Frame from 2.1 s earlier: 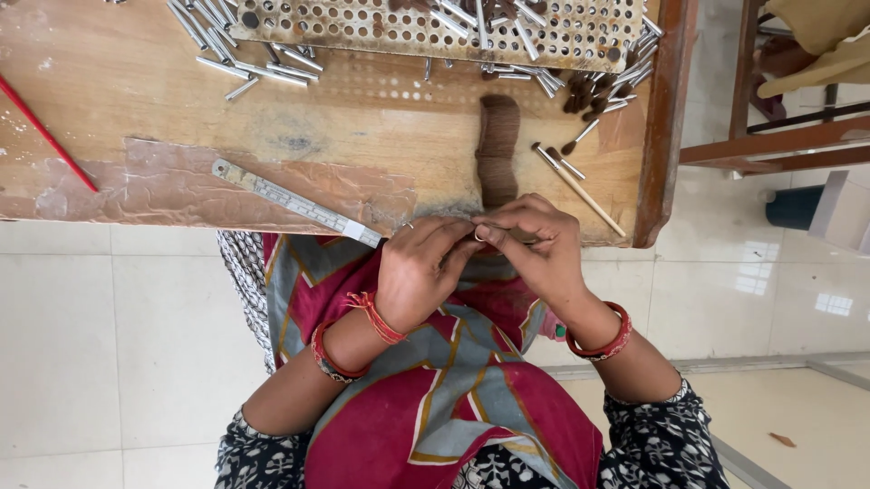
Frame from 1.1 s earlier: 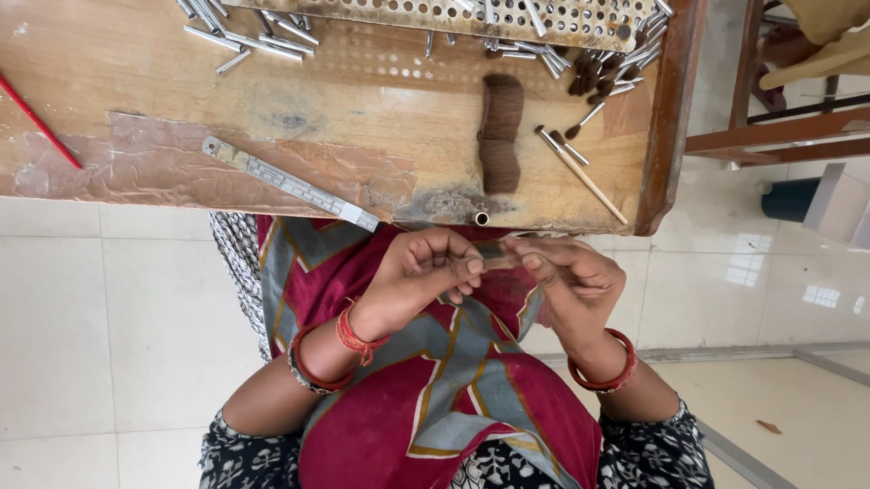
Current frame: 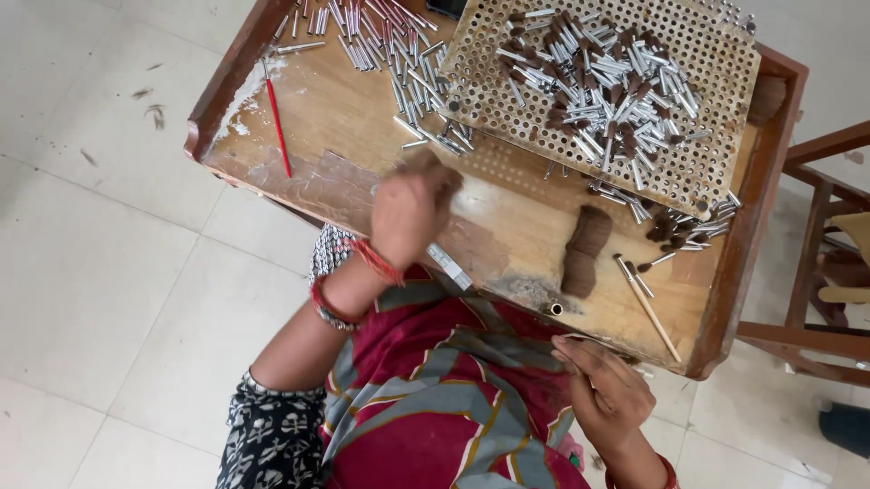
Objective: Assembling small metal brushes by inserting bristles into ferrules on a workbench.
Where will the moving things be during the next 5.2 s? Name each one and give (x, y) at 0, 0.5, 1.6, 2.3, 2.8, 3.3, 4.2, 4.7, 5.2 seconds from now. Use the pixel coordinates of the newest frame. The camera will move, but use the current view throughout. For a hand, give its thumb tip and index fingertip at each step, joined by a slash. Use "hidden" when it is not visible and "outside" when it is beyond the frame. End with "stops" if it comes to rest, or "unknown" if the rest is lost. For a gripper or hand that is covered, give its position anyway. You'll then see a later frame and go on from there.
wooden-handled brush: (648, 310) (648, 310) (648, 310) (648, 310) (648, 310) (648, 310) (648, 310) (649, 288) (591, 343)
silver metal ferrule: (415, 143) (523, 250) (548, 335) (543, 328) (543, 326) (546, 329) (547, 311) (533, 282) (538, 282)
tuft of brown bristles: (559, 346) (564, 337) (558, 337) (556, 334) (562, 343) (563, 338) (557, 324) (545, 298) (550, 297)
left hand: (451, 187)/(453, 185) (516, 260)/(540, 239) (540, 322)/(539, 320) (532, 317)/(532, 310) (534, 322)/(532, 313) (534, 322)/(535, 314) (539, 323)/(545, 304) (530, 289)/(531, 279) (534, 286)/(534, 278)
right hand: (567, 352)/(566, 337) (575, 342)/(571, 330) (563, 340)/(570, 330) (553, 342)/(558, 321) (549, 353)/(582, 300) (567, 348)/(574, 324) (554, 328)/(569, 310) (649, 299)/(656, 284) (591, 345)/(590, 323)

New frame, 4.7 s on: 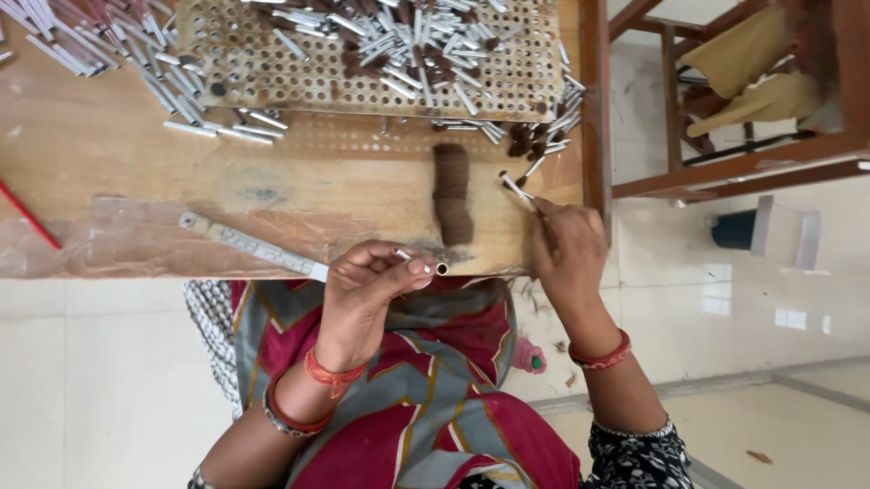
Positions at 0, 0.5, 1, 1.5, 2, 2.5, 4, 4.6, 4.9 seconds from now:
wooden-handled brush: (536, 209) (493, 291) (492, 293) (533, 226) stops
silver metal ferrule: (411, 258) (417, 255) (426, 261) (448, 271) (453, 283) (448, 287) (360, 290) (534, 190) (538, 173)
tuft of brown bristles: (430, 270) (436, 265) (438, 269) (453, 265) (455, 277) (451, 278) (347, 283) (521, 173) (516, 166)
left hand: (411, 266)/(408, 255) (415, 260)/(413, 251) (425, 271)/(418, 254) (447, 289)/(446, 272) (451, 299)/(447, 286) (444, 304)/(430, 274) (321, 291)/(313, 268) (446, 230)/(445, 167) (451, 226)/(463, 173)
right hand: (537, 223)/(538, 207) (494, 296)/(484, 278) (495, 298)/(480, 279) (482, 268)/(483, 252) (466, 284)/(463, 278) (457, 299)/(458, 283) (372, 305)/(356, 287) (540, 219)/(542, 195) (497, 278)/(469, 257)

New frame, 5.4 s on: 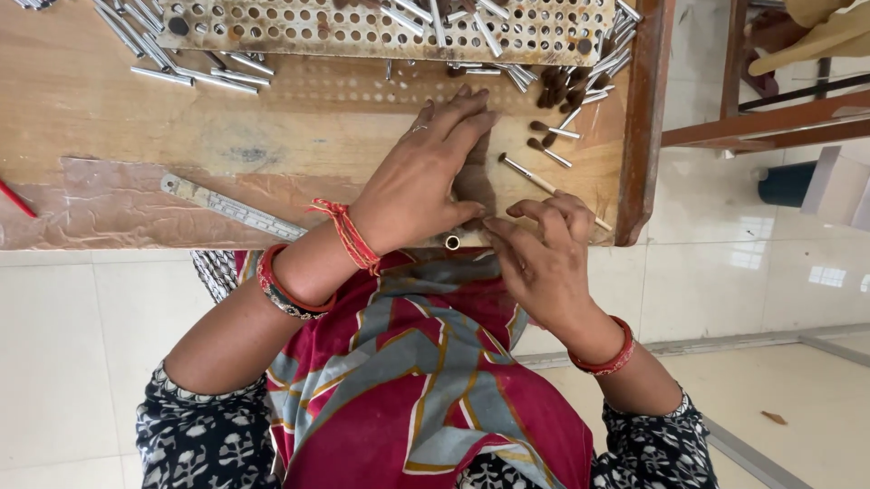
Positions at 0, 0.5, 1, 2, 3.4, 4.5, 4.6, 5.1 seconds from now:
small brass cylinder mould: (453, 242) (453, 242) (453, 242) (453, 242) (453, 242) (456, 257) stops
tuft of brown bristles: hidden (480, 222) (482, 237) (446, 289) (477, 274) (449, 257) stops
left hand: (475, 212)/(489, 114) (474, 211)/(492, 114) (473, 195)/(496, 105) (432, 287)/(438, 272) (446, 261)/(429, 221) (439, 266)/(445, 247) (443, 270)/(447, 250) (445, 273)/(437, 228)
right hand: (504, 240)/(489, 222) (495, 234)/(485, 224) (493, 250)/(488, 240) (470, 309)/(475, 299) (489, 282)/(492, 274) (469, 267)/(466, 245) (465, 273)/(468, 236) (467, 281)/(482, 229)

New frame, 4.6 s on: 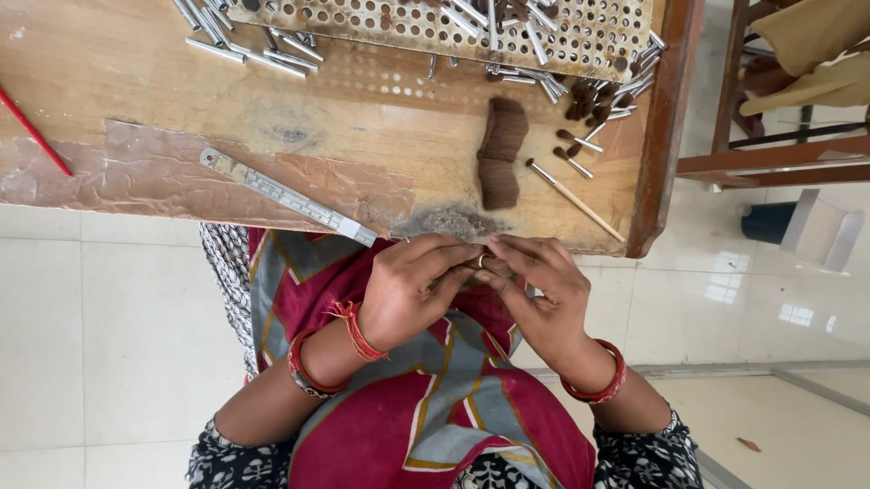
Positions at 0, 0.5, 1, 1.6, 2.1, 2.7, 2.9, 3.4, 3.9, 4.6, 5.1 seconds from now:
small brass cylinder mould: (483, 261) (485, 258) (482, 239) (482, 240) (471, 239) (468, 237) (478, 233) (472, 232) stops
tuft of brown bristles: (474, 261) (469, 257) (472, 240) (474, 239) (466, 242) (459, 239) (473, 236) (469, 234) (474, 276) (474, 279) (473, 290)
left hand: (464, 271)/(472, 250) (466, 273)/(463, 229) (469, 266)/(468, 228) (481, 258)/(471, 228) (480, 254)/(466, 226) (459, 243)/(457, 226) (456, 240)/(456, 224) (462, 248)/(460, 229) (462, 275)/(476, 279) (456, 280)/(458, 281) (464, 290)/(464, 290)
right hand: (485, 275)/(493, 239) (487, 283)/(508, 233) (484, 248)/(480, 224) (486, 252)/(482, 224) (477, 255)/(476, 224) (471, 266)/(473, 229) (478, 257)/(478, 220) (479, 240)/(475, 225) (489, 278)/(485, 271) (507, 286)/(502, 278) (487, 301)/(478, 281)

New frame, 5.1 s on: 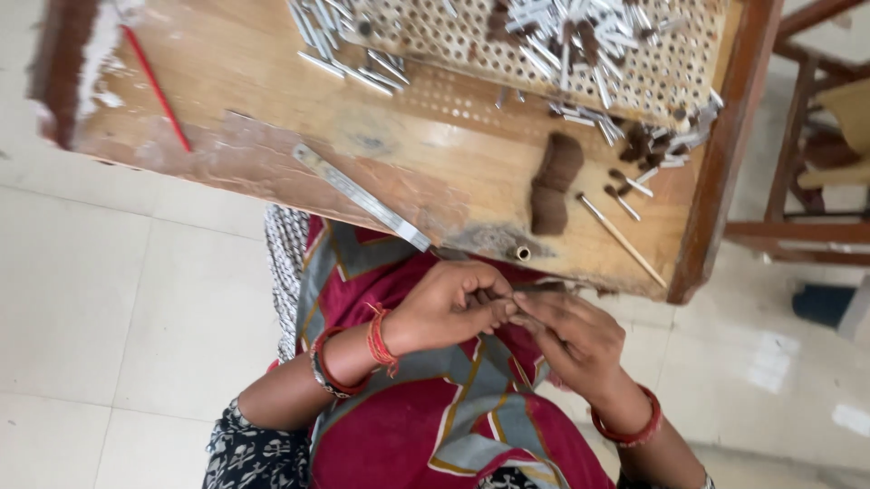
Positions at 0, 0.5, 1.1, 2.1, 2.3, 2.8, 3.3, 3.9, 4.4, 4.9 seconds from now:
silver metal ferrule: (321, 64) (321, 64) (365, 123) (516, 296) (506, 290) (507, 285) (502, 283) (510, 290) (509, 286) (497, 288)
tuft of brown bristles: (515, 304) (521, 289) (524, 293) (530, 303) (524, 301) (528, 295) (533, 299) (536, 300) (534, 291) (530, 293)
left hand: (507, 304)/(506, 304) (447, 236)/(445, 229) (355, 134)/(353, 119) (503, 284)/(505, 280) (496, 281)/(497, 276) (495, 279)/(494, 272) (492, 282)/(492, 269) (494, 287)/(495, 278) (491, 285)/(488, 276) (492, 291)/(491, 283)
right hand: (528, 318)/(523, 296) (533, 297)/(529, 279) (541, 297)/(534, 283) (534, 304)/(541, 293) (528, 300)/(531, 285) (531, 302)/(528, 279) (536, 316)/(541, 281) (531, 315)/(550, 283) (517, 324)/(542, 279) (528, 296)/(540, 296)

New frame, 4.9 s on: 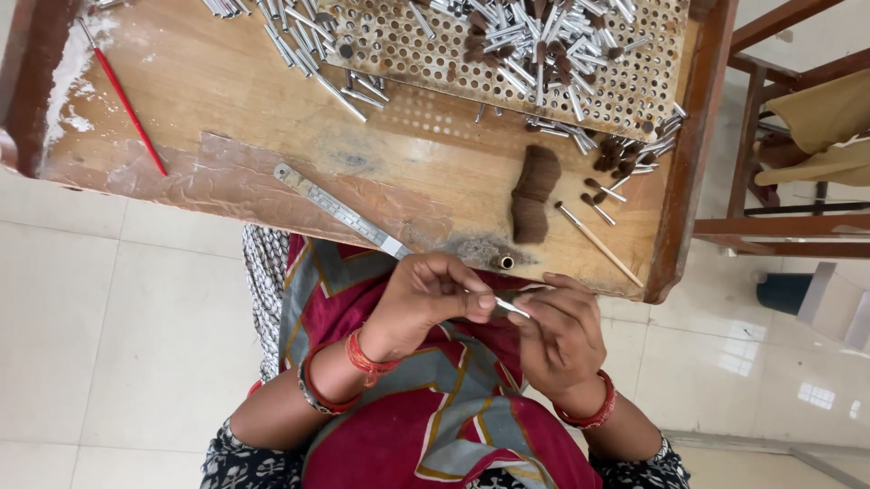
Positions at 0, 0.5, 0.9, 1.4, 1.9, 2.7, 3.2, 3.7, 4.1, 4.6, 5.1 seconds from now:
wooden-handled brush: (600, 244) (600, 244) (594, 269) (544, 295) (543, 295) (606, 246) stops
silver metal ferrule: (484, 297) (498, 289) (479, 247) (483, 247) (490, 249) (516, 280) (520, 293) (513, 292) (491, 291) (432, 279) (420, 268)
silver metal ferrule: (513, 308) (372, 175) stops
tuft of brown bristles: (516, 301) (512, 303) (499, 259) (500, 261) (502, 261) (520, 276) (523, 285) (519, 279) (498, 279) (421, 267) (407, 259)
left hand: (479, 302)/(478, 293) (501, 303)/(508, 289) (478, 249)/(482, 239) (482, 254)/(486, 241) (490, 256)/(491, 242) (512, 292)/(515, 279) (515, 307)/(517, 291) (504, 308)/(503, 282) (463, 339)/(477, 328) (378, 274)/(375, 246) (365, 269)/(375, 242)
right hand: (515, 305)/(526, 304) (509, 310)/(522, 301) (589, 266)/(592, 249) (539, 293)/(536, 274) (539, 294)/(535, 274) (521, 288)/(526, 275) (532, 293)/(534, 288) (514, 299)/(523, 284) (490, 307)/(495, 299) (442, 290)/(437, 273) (427, 281)/(420, 262)

